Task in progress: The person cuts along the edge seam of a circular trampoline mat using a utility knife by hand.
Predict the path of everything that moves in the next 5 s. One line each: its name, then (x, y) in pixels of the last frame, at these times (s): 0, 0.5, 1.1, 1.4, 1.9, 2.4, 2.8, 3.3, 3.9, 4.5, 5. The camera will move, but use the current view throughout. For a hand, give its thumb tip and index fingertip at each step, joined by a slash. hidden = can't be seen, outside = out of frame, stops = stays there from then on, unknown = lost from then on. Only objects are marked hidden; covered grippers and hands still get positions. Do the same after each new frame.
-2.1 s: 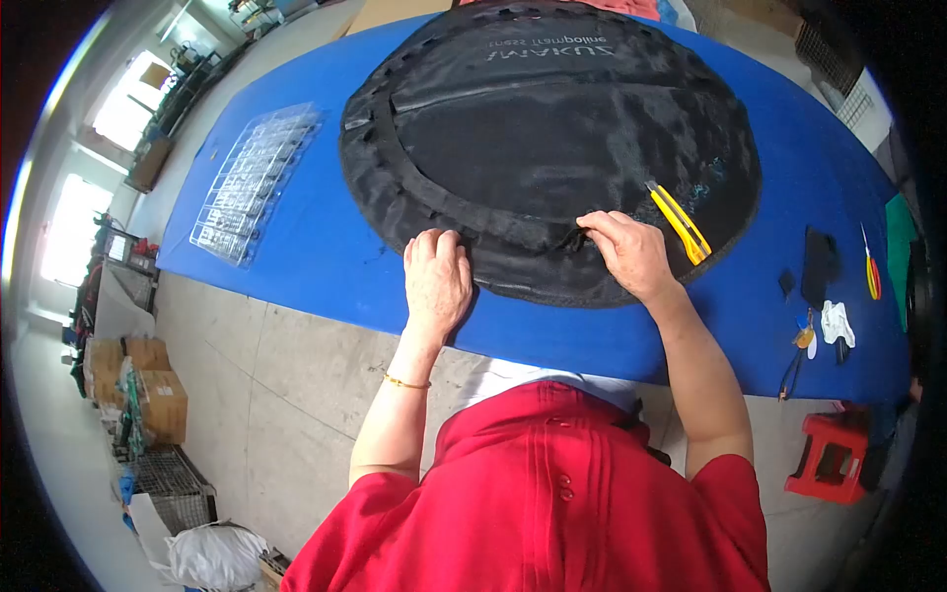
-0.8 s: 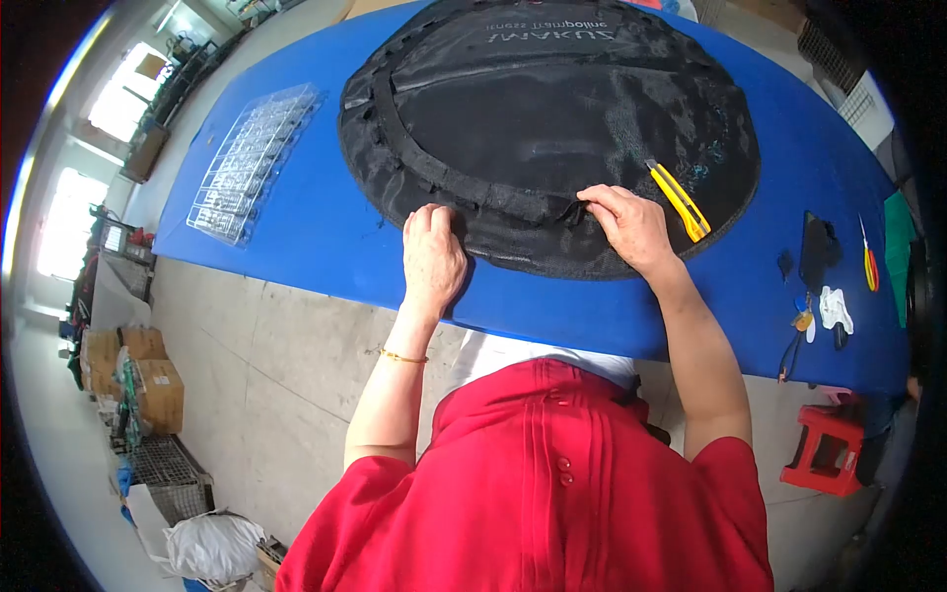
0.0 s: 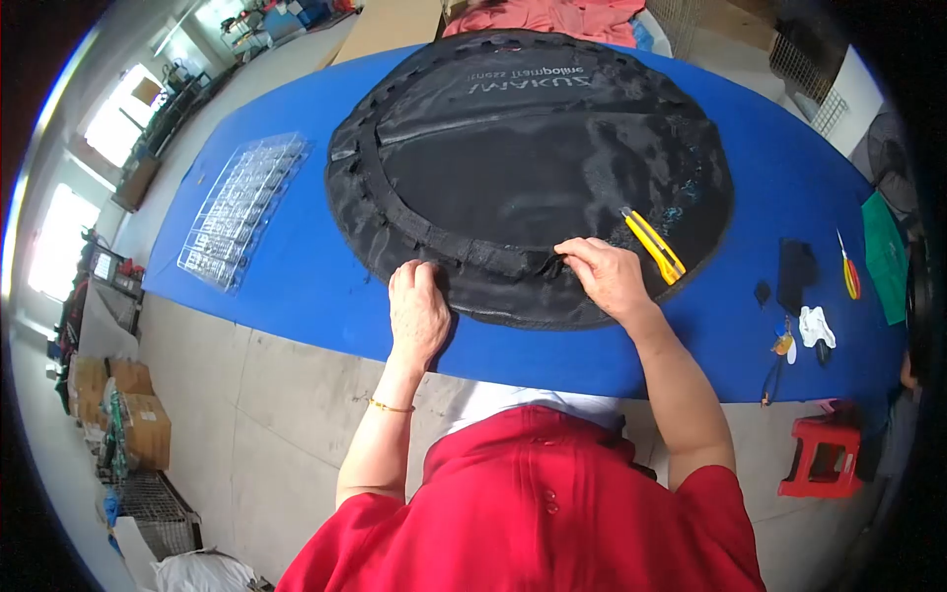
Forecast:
left hand: (431, 287)/(434, 268) (433, 281)/(432, 267) (440, 277)/(429, 249) (436, 279)/(426, 251) (437, 285)/(431, 253) (438, 283)/(430, 253) (442, 280)/(428, 255) (449, 271)/(433, 243) (571, 270)/(554, 248) (563, 258)/(548, 253) (554, 248)/(546, 254)
right hand: (567, 260)/(563, 250) (565, 260)/(563, 251) (570, 260)/(565, 255) (574, 266)/(569, 259) (574, 269)/(566, 254) (570, 264)/(564, 255) (568, 261)/(560, 252) (568, 257)/(561, 247) (567, 266)/(566, 255) (572, 266)/(564, 249) (642, 247)/(655, 231)

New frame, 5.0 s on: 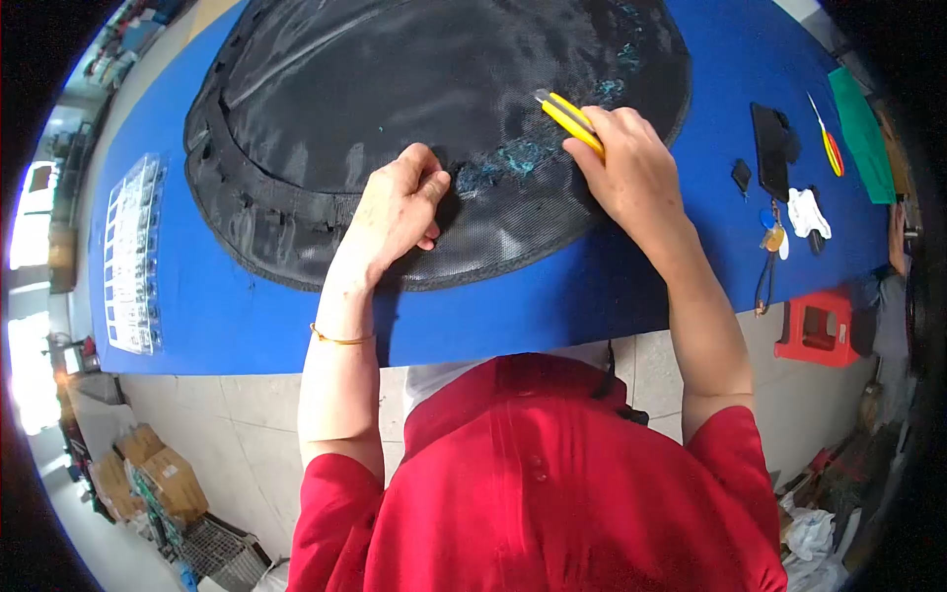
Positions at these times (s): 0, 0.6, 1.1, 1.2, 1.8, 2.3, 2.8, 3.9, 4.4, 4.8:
yellow utility knife: (579, 126) (535, 187) (517, 200) (519, 197) (509, 198) (513, 201) (514, 196) (501, 203) (512, 191) (506, 190)
left hand: (445, 175)/(437, 185) (447, 172)/(442, 183) (446, 170)/(441, 185) (444, 170)/(440, 185) (445, 170)/(441, 185) (447, 167)/(440, 181) (462, 156)/(452, 153) (452, 157)/(444, 169) stops
right hand: (573, 142)/(588, 116) (530, 208)/(543, 182) (506, 223)/(516, 188) (507, 218)/(515, 181) (500, 215)/(503, 179) (506, 220)/(506, 186) (505, 213)/(512, 183) (493, 221)/(500, 191) (497, 207)/(508, 181) (493, 205)/(503, 179)

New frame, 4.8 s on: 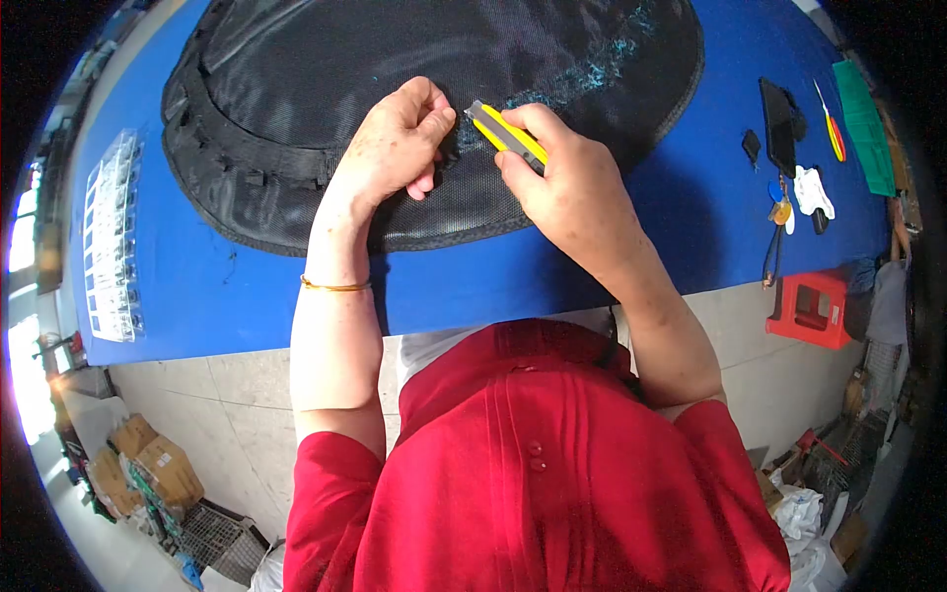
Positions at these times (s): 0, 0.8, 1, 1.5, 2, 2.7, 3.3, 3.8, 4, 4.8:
yellow utility knife: (515, 142) (516, 151) (516, 156) (522, 141) (516, 137) (518, 143) (516, 150) (514, 155) (514, 161) (516, 152)
right hand: (502, 156)/(513, 129) (504, 167)/(510, 135) (505, 172)/(511, 140) (510, 156)/(523, 129) (505, 152)/(514, 123) (506, 158)/(512, 126) (506, 165)/(512, 133) (506, 174)/(512, 140) (505, 179)/(512, 143) (503, 168)/(515, 139)

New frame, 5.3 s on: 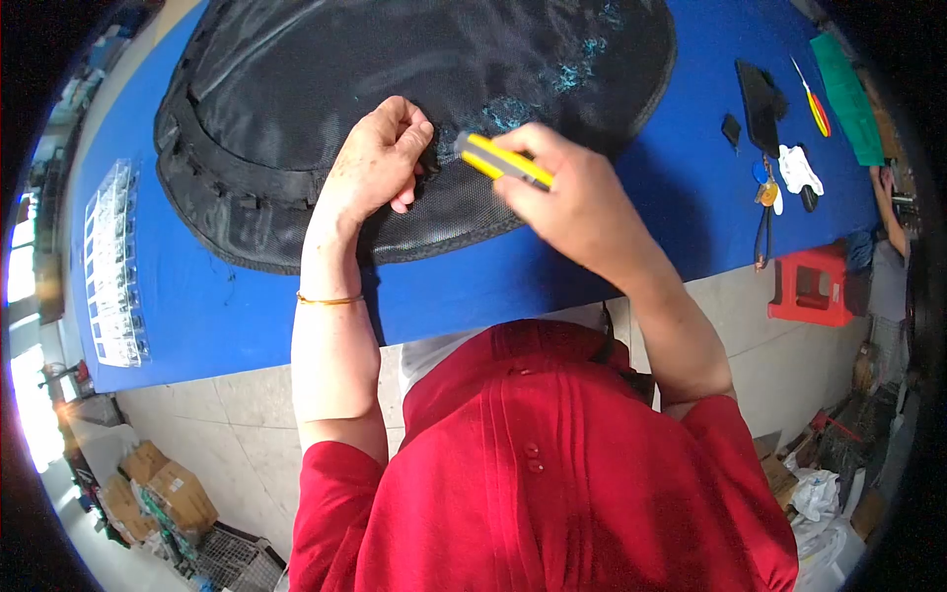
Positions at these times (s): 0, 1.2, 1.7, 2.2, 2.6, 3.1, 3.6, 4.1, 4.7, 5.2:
yellow utility knife: (509, 164) (496, 105) (501, 106) (503, 108) (508, 114) (502, 105) (504, 110) (503, 102) stops
left hand: (430, 121)/(424, 136) (429, 143)/(418, 147) (432, 137)/(422, 146) stops
right hand: (504, 180)/(499, 146) (494, 109)/(481, 105) (497, 109)/(482, 108) (497, 112)/(484, 112) (495, 120)/(492, 122) (491, 110)/(483, 107) (499, 121)/(481, 116) (490, 108)/(481, 107) (495, 115)/(475, 105) (495, 111)/(477, 100)

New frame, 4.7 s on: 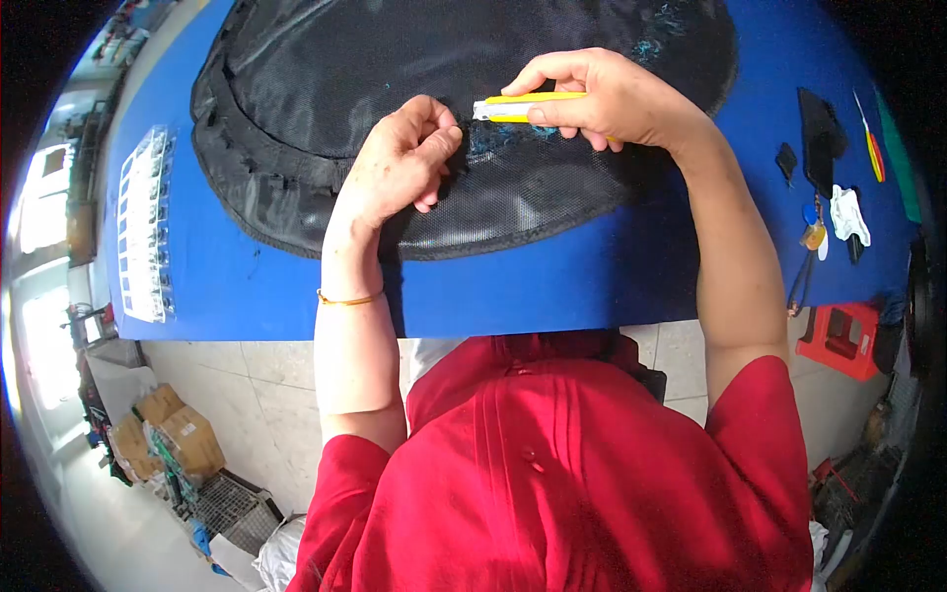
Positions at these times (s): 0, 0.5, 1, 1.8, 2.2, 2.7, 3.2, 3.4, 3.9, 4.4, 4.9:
yellow utility knife: (543, 108) (544, 103) (540, 108) (544, 116) (553, 112) (548, 110) (533, 111) (533, 117) (535, 123) (533, 146) (539, 116)
right hand: (530, 117)/(511, 102) (529, 112)/(513, 98) (525, 114)/(508, 102) (528, 120)/(511, 112) (533, 115)/(520, 108) (531, 115)/(519, 105) (519, 117)/(503, 107) (515, 121)/(503, 113) (516, 126)/(507, 121) (518, 149)/(506, 140) (523, 119)/(512, 113)

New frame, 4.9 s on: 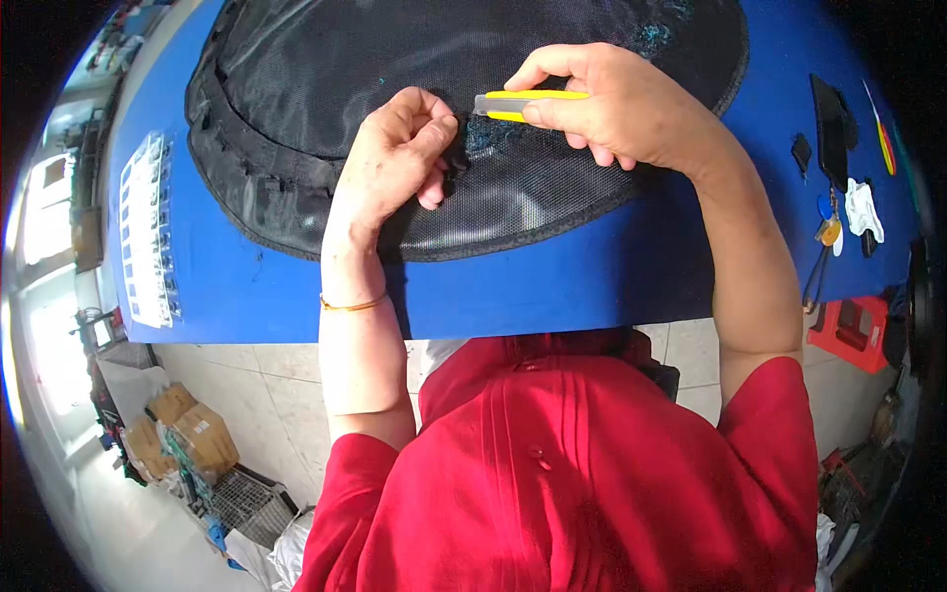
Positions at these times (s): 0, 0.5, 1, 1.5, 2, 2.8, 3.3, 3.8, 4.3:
yellow utility knife: (546, 107) (541, 113) (541, 120) (542, 126) (546, 108) (542, 113) (539, 112) (537, 119) (538, 122)

